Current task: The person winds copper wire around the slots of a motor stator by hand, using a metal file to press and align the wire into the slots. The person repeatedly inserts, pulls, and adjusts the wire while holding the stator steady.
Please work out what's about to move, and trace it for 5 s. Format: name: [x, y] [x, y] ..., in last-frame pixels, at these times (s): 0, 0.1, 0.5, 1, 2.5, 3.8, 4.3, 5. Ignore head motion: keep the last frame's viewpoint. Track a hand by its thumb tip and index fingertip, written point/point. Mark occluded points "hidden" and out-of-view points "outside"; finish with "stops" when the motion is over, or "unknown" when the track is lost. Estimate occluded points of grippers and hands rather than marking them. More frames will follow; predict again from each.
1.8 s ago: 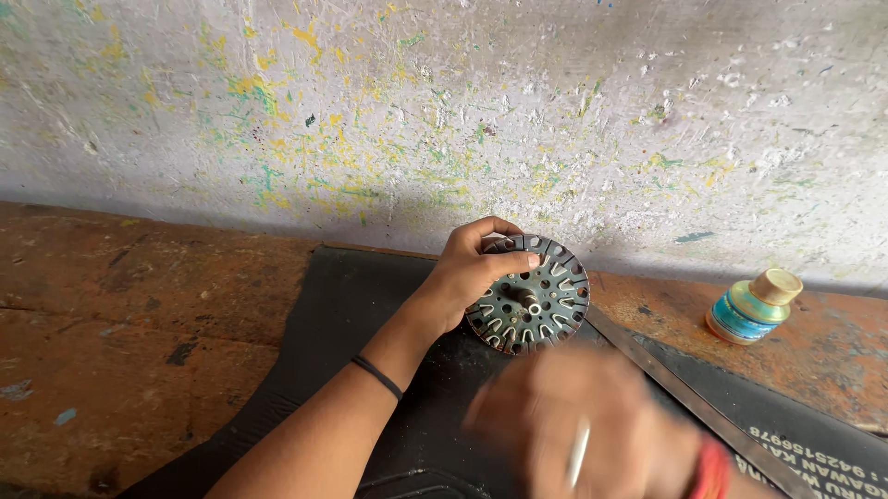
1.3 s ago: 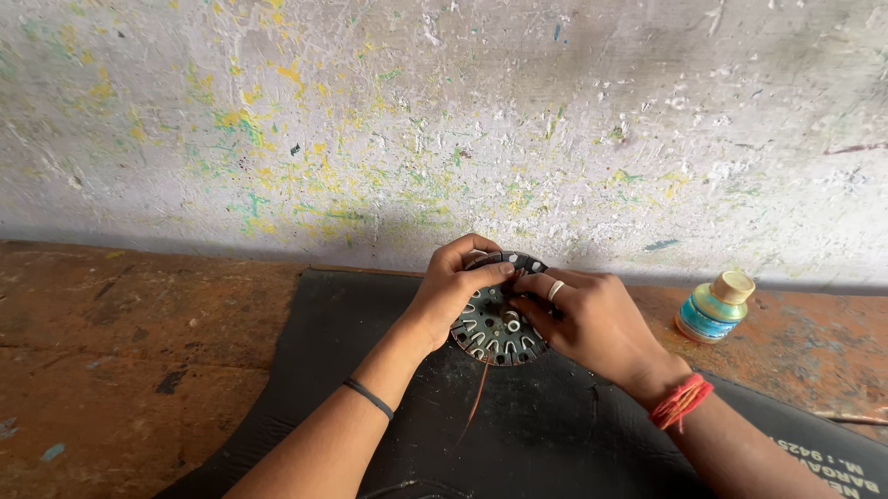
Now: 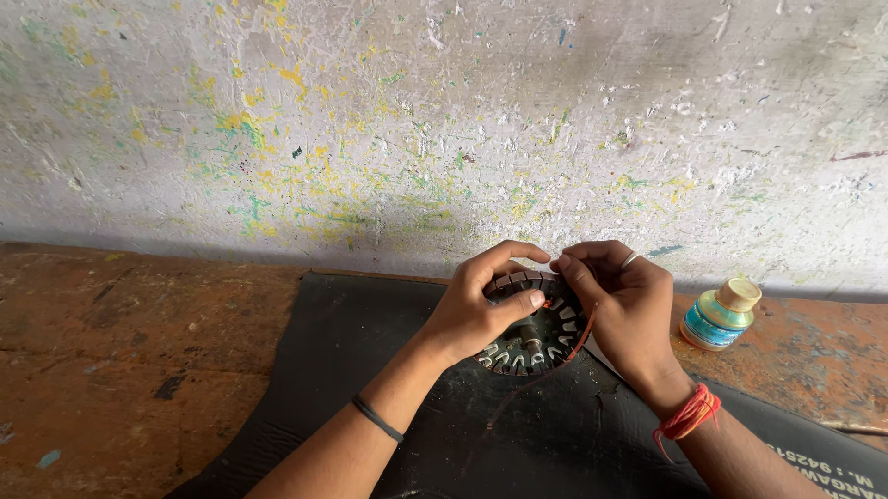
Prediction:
round slotted motor stator: [531, 323] [531, 324] [531, 324] [507, 319] stops
copper wire: [569, 358] [561, 360] [565, 346] [556, 346] [467, 479] [472, 382] [470, 381] [477, 396]
long flat metal file: [605, 363] [605, 363] [605, 363] [605, 363] [605, 363] [605, 363] [608, 285] [709, 179]
left hand: [537, 303]/[546, 268] [539, 300]/[556, 269] [545, 302]/[550, 273] [488, 259]/[513, 280] [513, 285]/[513, 271] [496, 272]/[489, 267] [494, 268]/[498, 273] [511, 280]/[501, 274]
right hand: [569, 263]/[568, 254] [571, 264]/[569, 257] [570, 259]/[565, 253] [563, 264]/[557, 258] [497, 379]/[479, 375] [608, 359]/[632, 347] [611, 276]/[611, 292] [608, 261]/[598, 258]

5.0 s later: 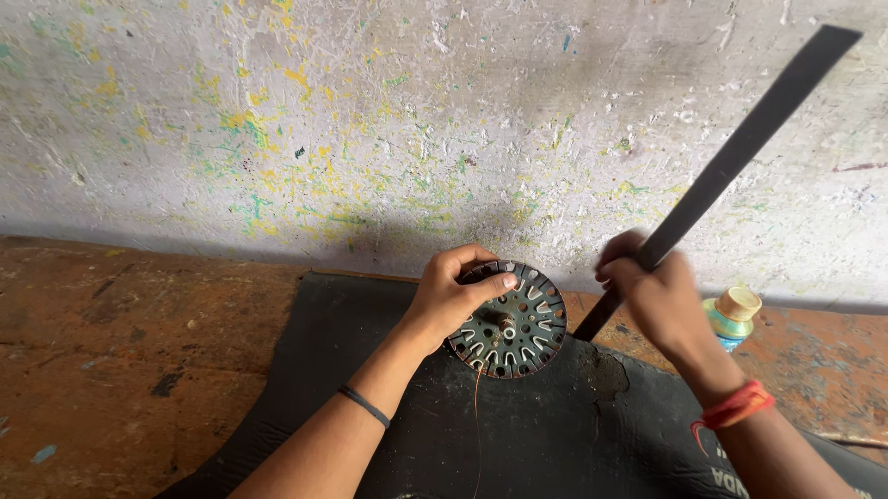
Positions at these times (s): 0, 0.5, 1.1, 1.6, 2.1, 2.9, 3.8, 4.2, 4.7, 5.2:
long flat metal file: [715, 183] [734, 205] [735, 248] [719, 258] [704, 277] [703, 309] [700, 346] [717, 324] [707, 312] [709, 333]
left hand: [514, 281]/[504, 274] [513, 275]/[511, 274] [508, 281]/[520, 260] [517, 282]/[517, 273] [517, 284]/[517, 272] [516, 282]/[518, 272] [517, 281]/[520, 268] [507, 275]/[529, 269] [511, 273]/[534, 268] [517, 271]/[527, 269]
right hand: [611, 263]/[601, 261] [615, 237]/[600, 268] [632, 232]/[630, 217] [588, 266]/[594, 257] [556, 284]/[565, 282] [552, 284]/[543, 286] [550, 289]/[542, 285] [559, 284]/[550, 290] stops

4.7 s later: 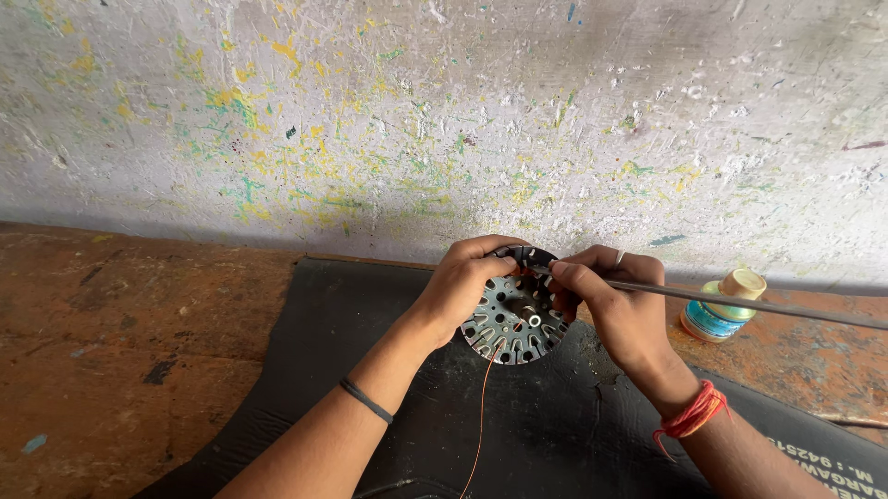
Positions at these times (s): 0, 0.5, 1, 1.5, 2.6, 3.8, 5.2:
round slotted motor stator: [516, 305] [513, 306] [508, 304] [510, 304] [478, 337] [477, 338] [502, 317]
copper wire: [483, 394] [478, 391] [473, 389] [463, 388] [442, 426] [442, 426] [452, 382]
long flat metal file: [715, 298] [716, 319] [754, 211] [764, 214] [716, 282] [690, 327] [632, 310]
left hand: [511, 259]/[535, 254] [518, 257]/[527, 255] [503, 251]/[510, 254] [496, 245]/[499, 255] [509, 267]/[514, 286] [503, 266]/[510, 273] [478, 225]/[475, 273]
right hand: [566, 268]/[556, 275] [567, 268]/[556, 278] [652, 222]/[644, 219] [655, 216]/[631, 229] [573, 247]/[565, 243] [527, 286]/[523, 288] [605, 324]/[621, 328]

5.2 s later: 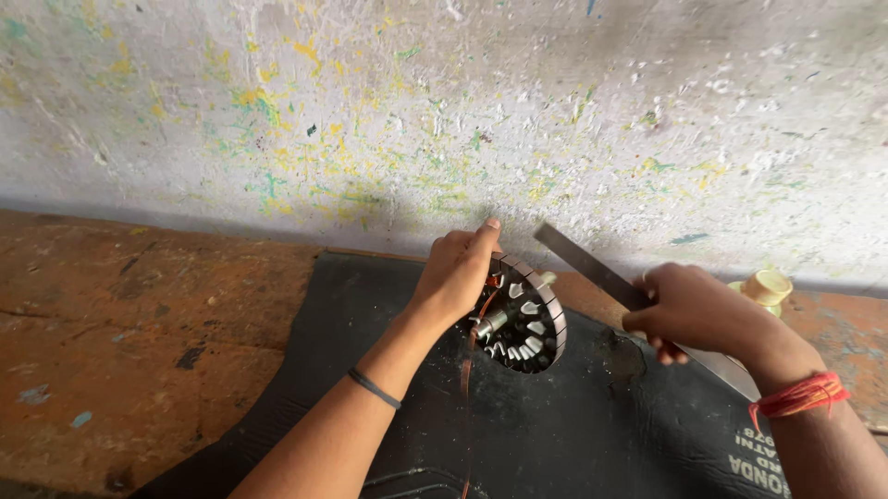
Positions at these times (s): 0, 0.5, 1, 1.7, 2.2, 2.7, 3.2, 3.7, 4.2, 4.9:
round slotted motor stator: [516, 313] [522, 306] [522, 309] [526, 316] [537, 314] [535, 313] [524, 318] [510, 315] stops
copper wire: [466, 377] [485, 384] [496, 381] [577, 365] [598, 360] [508, 373] [557, 393] [602, 437] [580, 435] [581, 429]
long flat metal file: [652, 308] hidden hidden hidden hidden hidden hidden [727, 420] stops
left hand: [492, 222]/[489, 270] [508, 234]/[480, 279] [519, 269]/[528, 248] [538, 301]/[536, 262] [545, 292]/[550, 265] [541, 275]/[547, 264] [529, 252]/[538, 259] [491, 246]/[501, 264] [488, 248]/[500, 262] [511, 267]/[522, 257]
right hand: [623, 321]/[640, 325] [564, 300]/[552, 262] [546, 313]/[524, 289] [554, 305]/[538, 295] [567, 269]/[568, 255] [559, 271]/[562, 255] [535, 303]/[548, 298] [550, 286]/[558, 328] [520, 310]/[546, 345] [532, 306]/[560, 347]

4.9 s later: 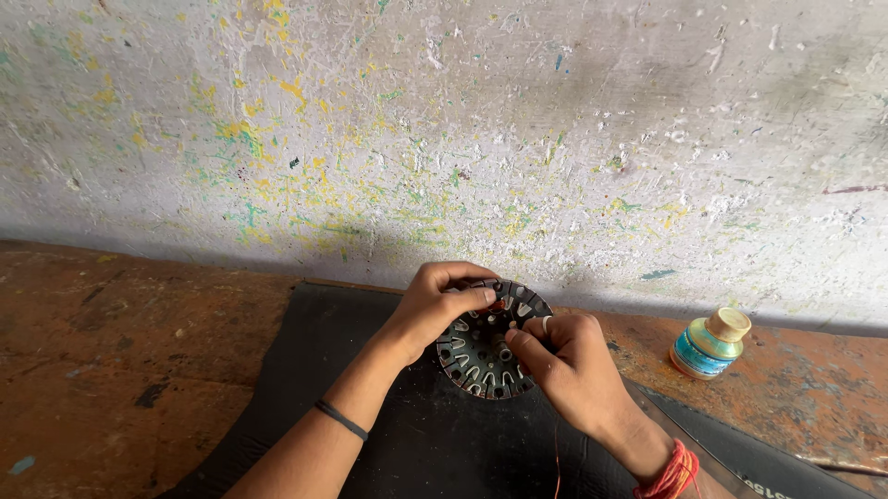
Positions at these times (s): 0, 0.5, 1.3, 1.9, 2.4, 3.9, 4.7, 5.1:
round slotted motor stator: [493, 340] [495, 338] [500, 337] [504, 341] [503, 340] [513, 346] [531, 350] [534, 360]
copper wire: [556, 455] [564, 450] [501, 360] [498, 384] [490, 414] [584, 448] [520, 422] [482, 431]
left hand: [491, 295]/[502, 284] [496, 301]/[504, 302] [493, 299]/[503, 301] [512, 309]/[509, 285] [503, 307]/[503, 292] [532, 325]/[528, 296] [531, 325]/[543, 295] [534, 346]/[546, 331]
right hand: [511, 333]/[537, 374] [516, 338]/[537, 373] [502, 418]/[532, 431] [490, 472]/[513, 474] [514, 438]/[523, 452] [543, 325]/[535, 324] [561, 290]/[557, 279] [555, 303]/[531, 283]

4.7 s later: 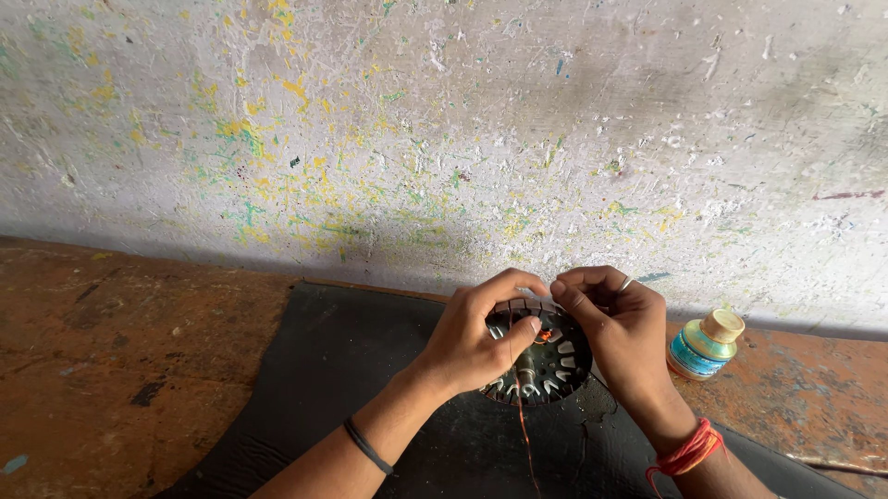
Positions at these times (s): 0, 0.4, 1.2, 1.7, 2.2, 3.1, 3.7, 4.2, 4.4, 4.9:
round slotted motor stator: [536, 351] [538, 361] [520, 347] [506, 338] [508, 343] stops
copper wire: [523, 423] [487, 431] [557, 392] [507, 404] [481, 412] [466, 408] [471, 414] [471, 410] [466, 411] [464, 391]
left hand: [536, 326]/[548, 296] [540, 347]/[551, 332] [511, 299]/[523, 322] [498, 274]/[520, 295] [507, 301]/[516, 286] [510, 310]/[522, 289] [513, 305]/[522, 275] [497, 298]/[506, 300] [496, 314]/[516, 310] [496, 318]/[523, 305]
right hand: [564, 291]/[561, 281] [560, 304]/[535, 284] [589, 275]/[584, 277] [543, 316]/[541, 321] [475, 462]/[479, 461] [539, 306]/[523, 310] [541, 305]/[526, 309] [532, 327]/[535, 300] [534, 321]/[533, 303] [530, 332]/[530, 315]

